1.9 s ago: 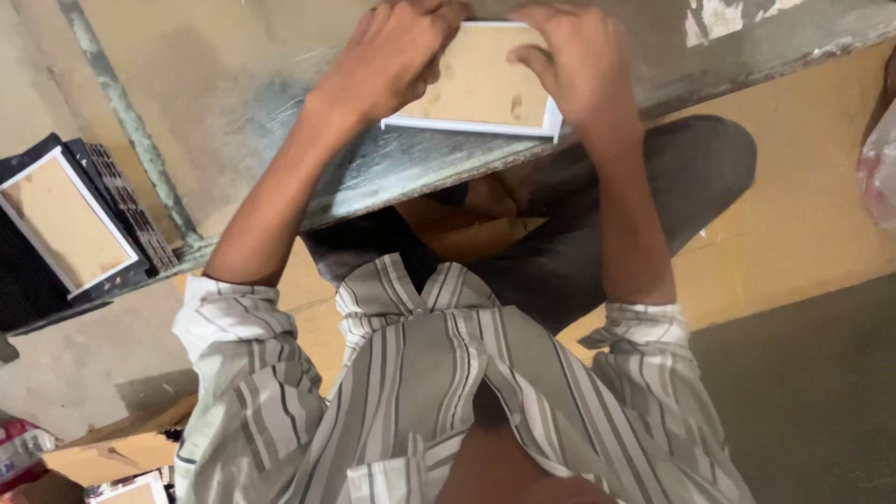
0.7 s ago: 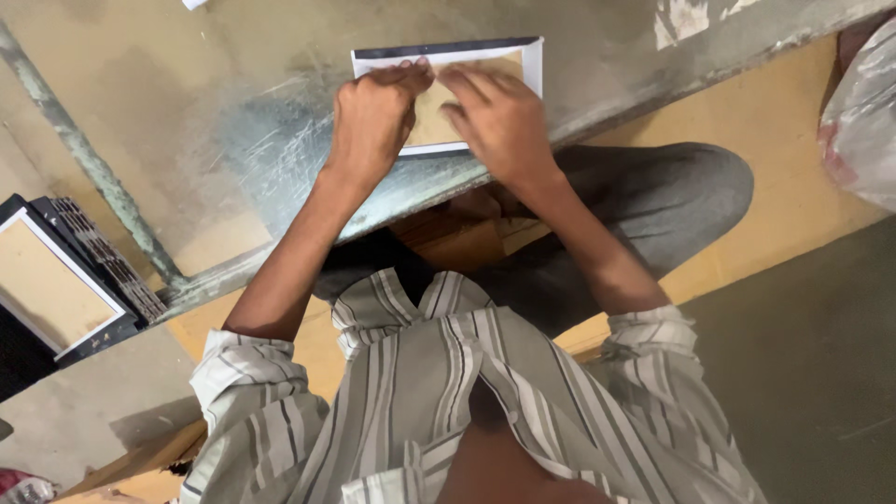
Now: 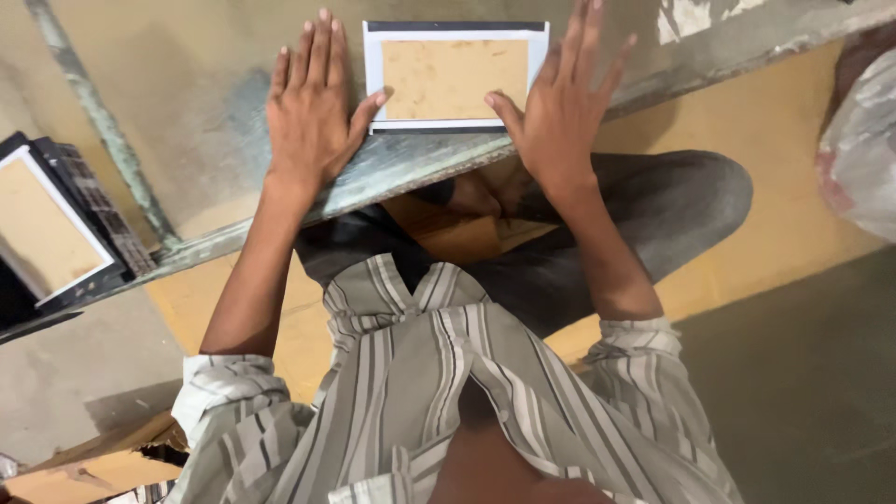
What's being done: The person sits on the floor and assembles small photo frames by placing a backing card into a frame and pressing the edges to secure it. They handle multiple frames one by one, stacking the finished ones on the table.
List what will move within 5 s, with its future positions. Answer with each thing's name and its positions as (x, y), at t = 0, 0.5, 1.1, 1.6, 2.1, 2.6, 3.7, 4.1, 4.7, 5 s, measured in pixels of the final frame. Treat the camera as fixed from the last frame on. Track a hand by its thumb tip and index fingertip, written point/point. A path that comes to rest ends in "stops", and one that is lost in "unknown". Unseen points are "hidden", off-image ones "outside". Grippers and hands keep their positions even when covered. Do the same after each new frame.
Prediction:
clock-print frame panel with tan backing: (455, 77) (465, 85) (465, 85) (465, 85) (465, 85) (465, 85) (495, 83) (482, 90) (469, 114) (471, 119)
left hand: (387, 90)/(332, 24) (303, 102)/(391, 11) (306, 128)/(398, 14) (402, 177)/(473, 45) (403, 172)/(480, 51) (415, 148)/(483, 44) (454, 113)/(446, 119) (419, 25)/(454, 53) (420, 14)/(434, 61) (438, 36)/(455, 46)
right hand: (485, 96)/(555, 59) (495, 109)/(495, 31) (465, 127)/(465, 71) (466, 124)/(463, 81) (464, 127)/(464, 105) (470, 127)/(464, 102) (514, 70)/(518, 24) (542, 35)/(509, 53) (538, 32)/(516, 43) (522, 43)/(517, 47)

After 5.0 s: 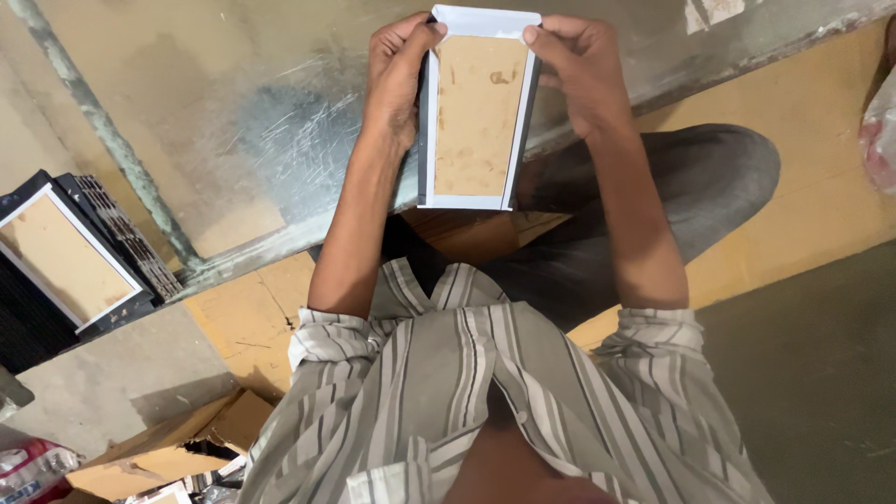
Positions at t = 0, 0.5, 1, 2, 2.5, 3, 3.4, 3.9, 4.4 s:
clock-print frame panel with tan backing: (476, 112) (482, 122) (467, 133) (467, 145) (474, 147) (472, 140) (470, 118) (520, 74) (470, 115)
left hand: (440, 26)/(458, 36) (436, 49)/(455, 35) (453, 91)/(456, 6) unknown
right hand: (528, 31)/(522, 35) (525, 38)/(514, 38) (505, 60)/(515, 52) (472, 122)/(520, 57) (472, 114)/(542, 41) (458, 163)/(519, 45) (464, 171)/(513, 47) (541, 61)/(562, 11) (559, 20)/(517, 25)

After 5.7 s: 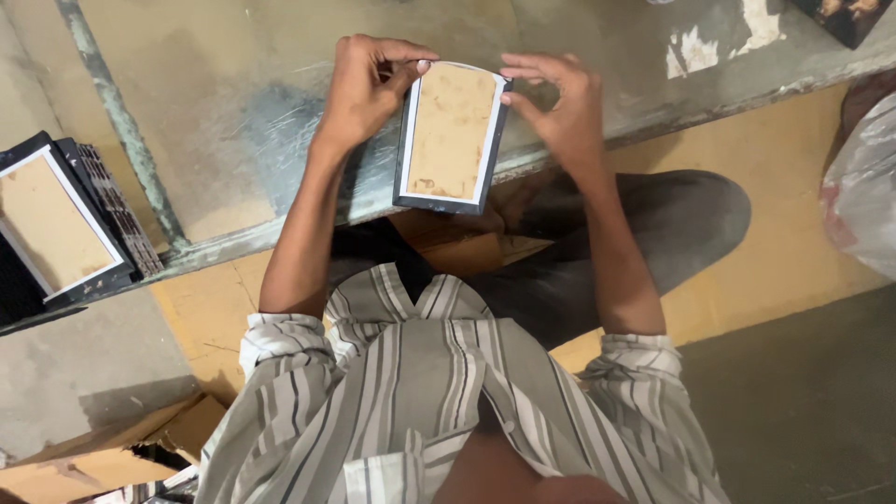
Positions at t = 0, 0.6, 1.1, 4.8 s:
clock-print frame panel with tan backing: (451, 136) (460, 134) (463, 126) (1, 302)
left hand: (422, 63)/(433, 54) (449, 117)/(446, 57) (427, 97)/(434, 67) (105, 267)/(59, 257)
right hand: (502, 96)/(506, 57) (476, 116)/(504, 41) (478, 118)/(480, 76) (521, 108)/(599, 73)

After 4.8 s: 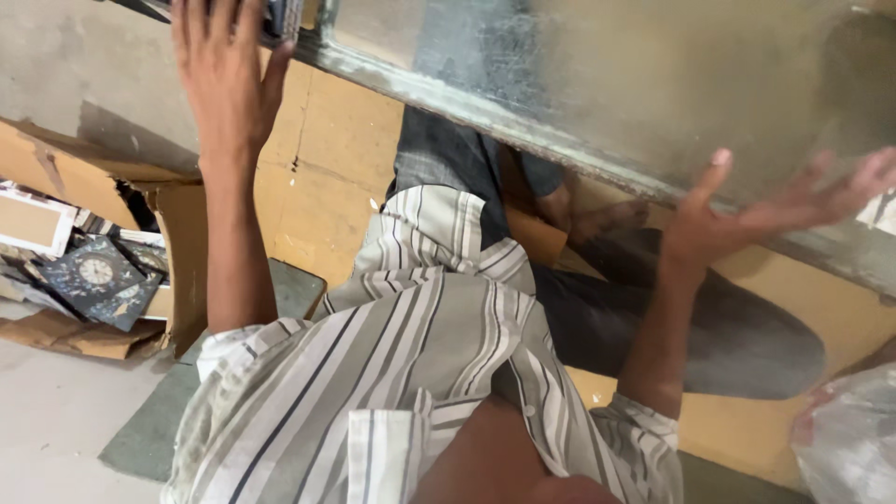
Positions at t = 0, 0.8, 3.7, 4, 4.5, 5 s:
clock-print frame panel with tan backing: (259, 14) outside stops
frame panel with tan backing and white border: hidden hidden outside (730, 123) (654, 240) (682, 171)
right hand: (726, 169)/(847, 195) (733, 136)/(837, 111) (732, 117)/(843, 91) (714, 190)/(752, 114) (674, 210)/(684, 205) (724, 178)/(746, 158)

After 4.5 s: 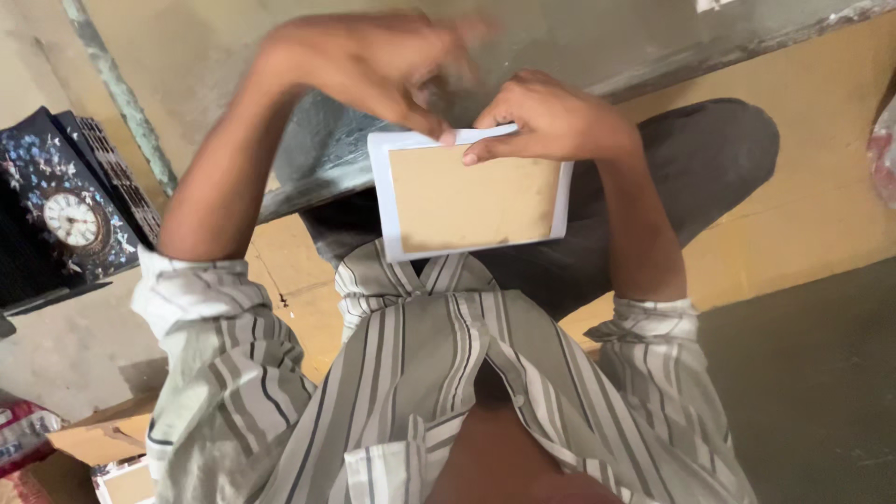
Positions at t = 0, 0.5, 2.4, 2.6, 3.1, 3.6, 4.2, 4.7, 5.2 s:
frame panel with tan backing and white border: (472, 196) (471, 119) (440, 69) (462, 43) (441, 120) (486, 52) (476, 68) (473, 58) (484, 65)
left hand: (452, 133)/(492, 38) (434, 123)/(454, 90) outside/(414, 7) (423, 50)/(396, 56) (411, 70)/(439, 33) (428, 40)/(451, 9) (430, 62)/(462, 33) (377, 31)/(372, 11) (449, 59)/(438, 81)
right hand: (469, 161)/(490, 144) (506, 98)/(508, 70) (443, 115)/outside (486, 79)/outside (503, 126)/(507, 107) (526, 36)/(530, 7) (482, 76)/(496, 16) (481, 101)/(565, 1) (527, 46)/outside

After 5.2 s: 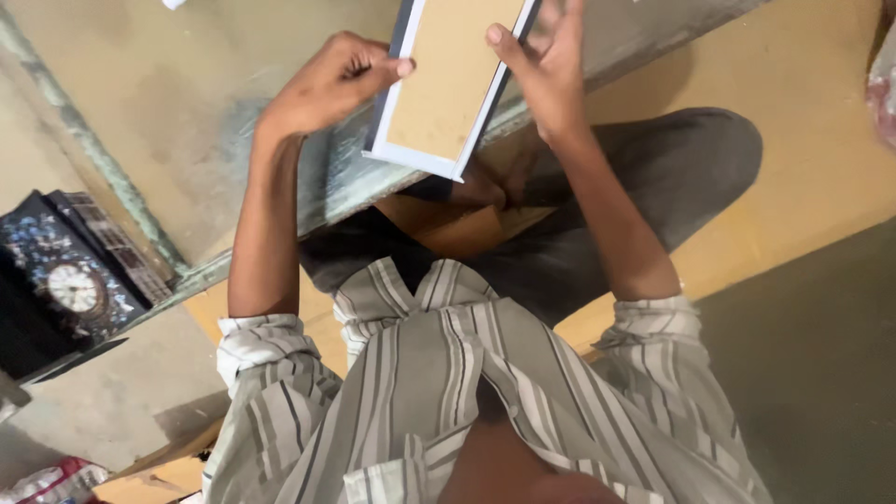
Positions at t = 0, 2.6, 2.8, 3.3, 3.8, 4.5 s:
frame panel with tan backing and white border: (448, 70) (429, 121) (430, 128) (426, 134) (415, 130) (463, 44)
left hand: (410, 69)/(404, 91) (426, 63)/(430, 64) unknown
right hand: (490, 46)/outside (444, 103)/(447, 59) (436, 103)/(459, 66) (436, 111)/(522, 22) (414, 160)/(463, 25) (508, 13)/outside

